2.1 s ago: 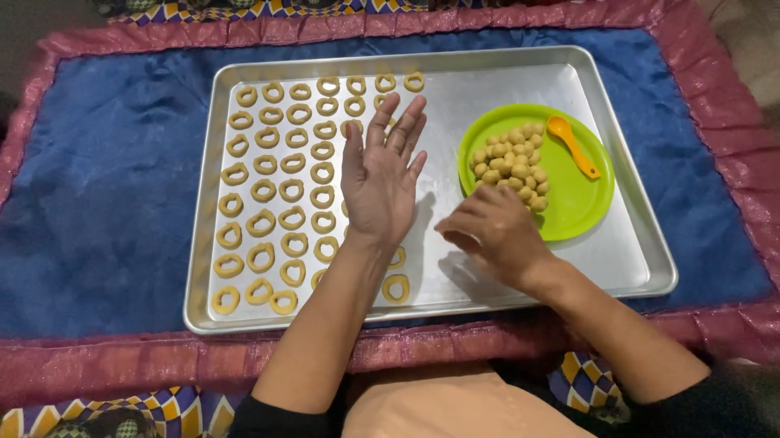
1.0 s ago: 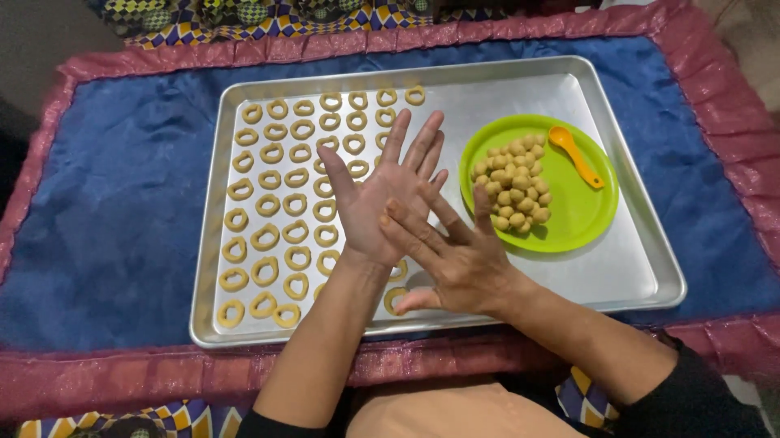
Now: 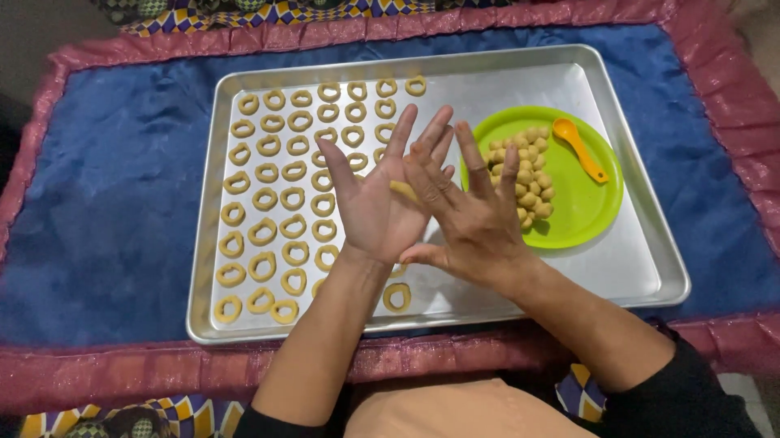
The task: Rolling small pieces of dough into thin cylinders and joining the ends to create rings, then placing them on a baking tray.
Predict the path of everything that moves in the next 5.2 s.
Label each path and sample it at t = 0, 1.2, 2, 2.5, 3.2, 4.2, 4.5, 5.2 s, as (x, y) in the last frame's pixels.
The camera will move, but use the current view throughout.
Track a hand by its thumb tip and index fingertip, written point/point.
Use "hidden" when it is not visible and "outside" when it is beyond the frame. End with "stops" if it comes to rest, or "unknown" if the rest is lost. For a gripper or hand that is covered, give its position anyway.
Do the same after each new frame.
small yellow dough piece: (405, 191) hidden (398, 200) (394, 192) (419, 206) (422, 170) (432, 165) (451, 178)
left hand: (319, 147)/(418, 107) (319, 147)/(420, 106) (326, 145)/(425, 107) (325, 147)/(425, 107) (339, 145)/(441, 111) (413, 138)/(416, 134) (412, 143)/(408, 136) (439, 176)/(444, 162)
right hand: (392, 259)/(401, 167) (389, 284)/(380, 187) (390, 286)/(387, 182) (389, 273)/(386, 179) (423, 245)/(420, 153) (432, 199)/(434, 168) (461, 174)/(459, 155) (465, 163)/(464, 156)

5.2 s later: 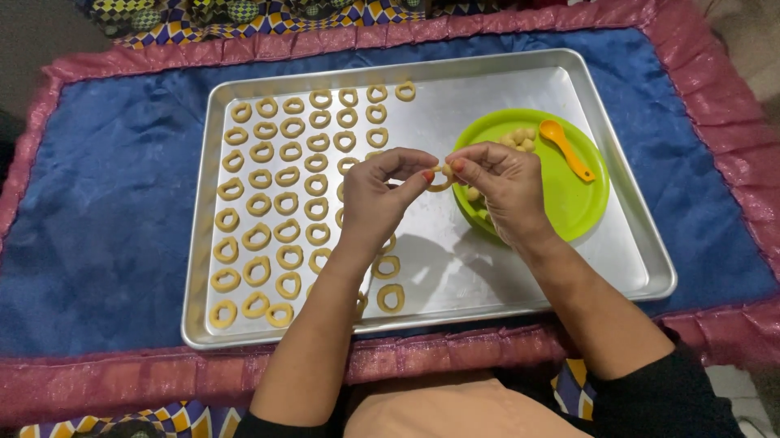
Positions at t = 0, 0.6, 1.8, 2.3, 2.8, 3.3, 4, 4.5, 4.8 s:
small yellow dough piece: (439, 179) (429, 129) (410, 104) (407, 109) stops
small yellow dough piece: hidden hidden hidden hidden hidden (520, 153) (414, 188) (401, 196) (393, 201)
left hand: (428, 177)/(431, 163) (420, 132)/(425, 109) (399, 100)/(402, 94) (380, 70)/(382, 51) (429, 142)/(423, 120) (410, 152)/(434, 141) (323, 159)/(407, 113) (318, 165)/(405, 113) (318, 164)/(405, 115)
right hand: (452, 164)/(452, 158) (432, 122)/(434, 111) (418, 95)/(416, 100) (472, 113)/(455, 116) (520, 180)/(519, 175) (522, 154)/(518, 148) (400, 257)/(415, 156) (389, 280)/(387, 190) (388, 278)/(390, 190)

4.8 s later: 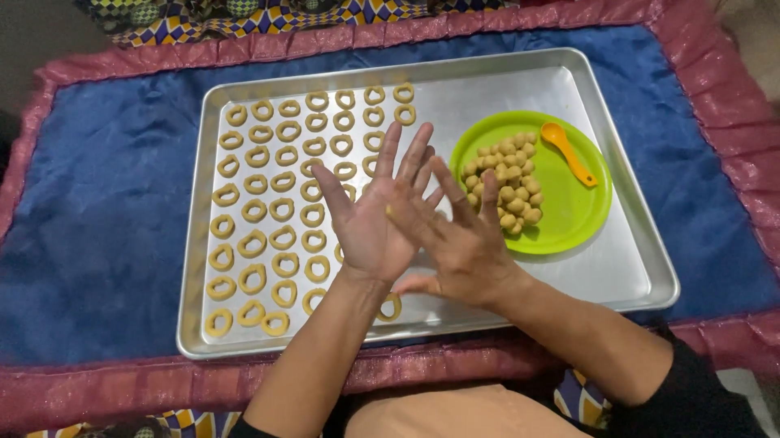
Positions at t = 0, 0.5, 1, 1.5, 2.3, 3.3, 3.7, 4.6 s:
small yellow dough piece: (390, 211) (392, 212) (394, 213) (396, 214) (390, 207) (410, 218) (391, 217) (406, 223)
right hand: (386, 289)/(387, 200) (386, 327)/(368, 236) (391, 315)/(378, 218) (386, 286)/(391, 195) (385, 283)/(389, 194) (401, 269)/(417, 164) (390, 303)/(384, 204) (388, 292)/(393, 189)

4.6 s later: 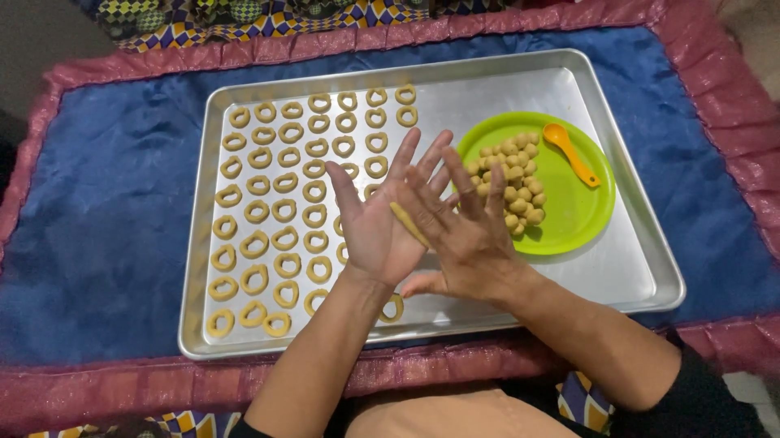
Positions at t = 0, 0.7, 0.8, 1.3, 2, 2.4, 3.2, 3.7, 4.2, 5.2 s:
small yellow dough piece: (408, 223) (412, 224) (412, 224) (415, 225) (428, 222) (434, 225) (427, 181) (445, 186) (448, 193) (407, 131)
left hand: (326, 169)/(419, 129) (321, 168)/(426, 126) (320, 170)/(427, 128) (325, 172)/(429, 126) (345, 170)/(445, 129) (415, 165)/(450, 151) (411, 160)/(408, 149) (435, 181)/(436, 165) (440, 192)/(447, 177) (399, 128)/(399, 117)
right hand: (390, 292)/(396, 189) (388, 319)/(380, 217) (385, 298)/(383, 204) (404, 277)/(405, 184) (421, 244)/(417, 180) (442, 195)/(442, 184) (451, 190)/(449, 176) (460, 175)/(458, 165) (449, 182)/(451, 172) (409, 123)/(411, 121)

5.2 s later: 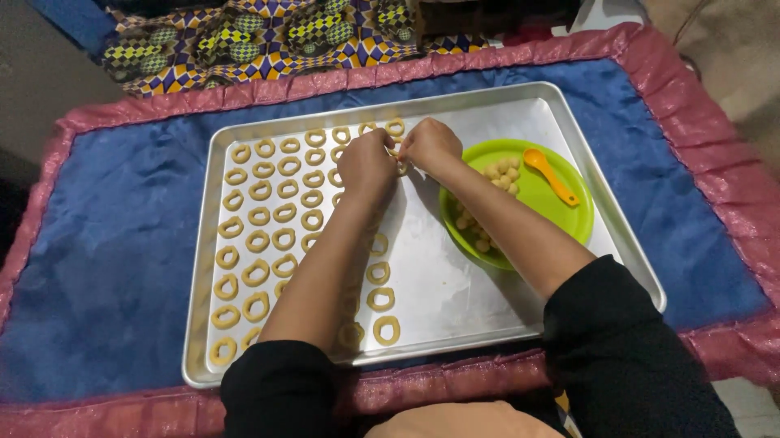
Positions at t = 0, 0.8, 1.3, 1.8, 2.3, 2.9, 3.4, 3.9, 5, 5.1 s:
left hand: (392, 161)/(392, 151) (375, 131)/(370, 108) (385, 191)/(379, 170) (338, 188)/(397, 160) (303, 204)/(381, 154) (302, 204)/(379, 157) (303, 203)/(379, 156) (302, 204)/(387, 156) (308, 199)/(396, 157) (308, 199)/(396, 156)
right hand: (402, 156)/(404, 154) (450, 149)/(439, 152) (484, 218)/(472, 212) (406, 236)/(399, 224) (387, 286)/(392, 195) (382, 292)/(387, 213) (381, 337)/(362, 255) (379, 345)/(361, 268) (378, 307)/(375, 223) (380, 322)/(373, 232)

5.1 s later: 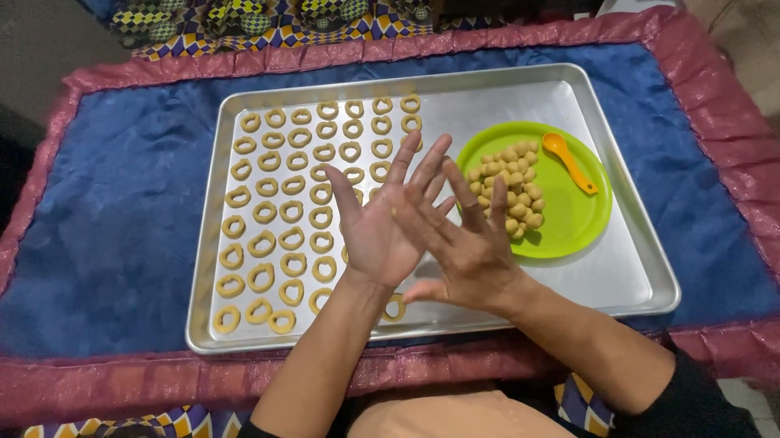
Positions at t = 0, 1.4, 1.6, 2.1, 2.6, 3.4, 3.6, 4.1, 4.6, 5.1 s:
left hand: (322, 173)/(418, 132) (321, 174)/(415, 132) (321, 175)/(415, 133) (322, 172)/(417, 133) (321, 174)/(414, 131) (320, 171)/(419, 134) (321, 172)/(416, 131) (319, 174)/(415, 133) (320, 172)/(418, 131) (356, 178)/(445, 142)
right hand: (392, 306)/(389, 212) (386, 300)/(385, 208) (385, 321)/(376, 231) (390, 302)/(385, 209) (385, 309)/(377, 220) (392, 283)/(395, 197) (386, 315)/(376, 227) (387, 311)/(378, 221) (386, 320)/(374, 231) (406, 235)/(414, 223)

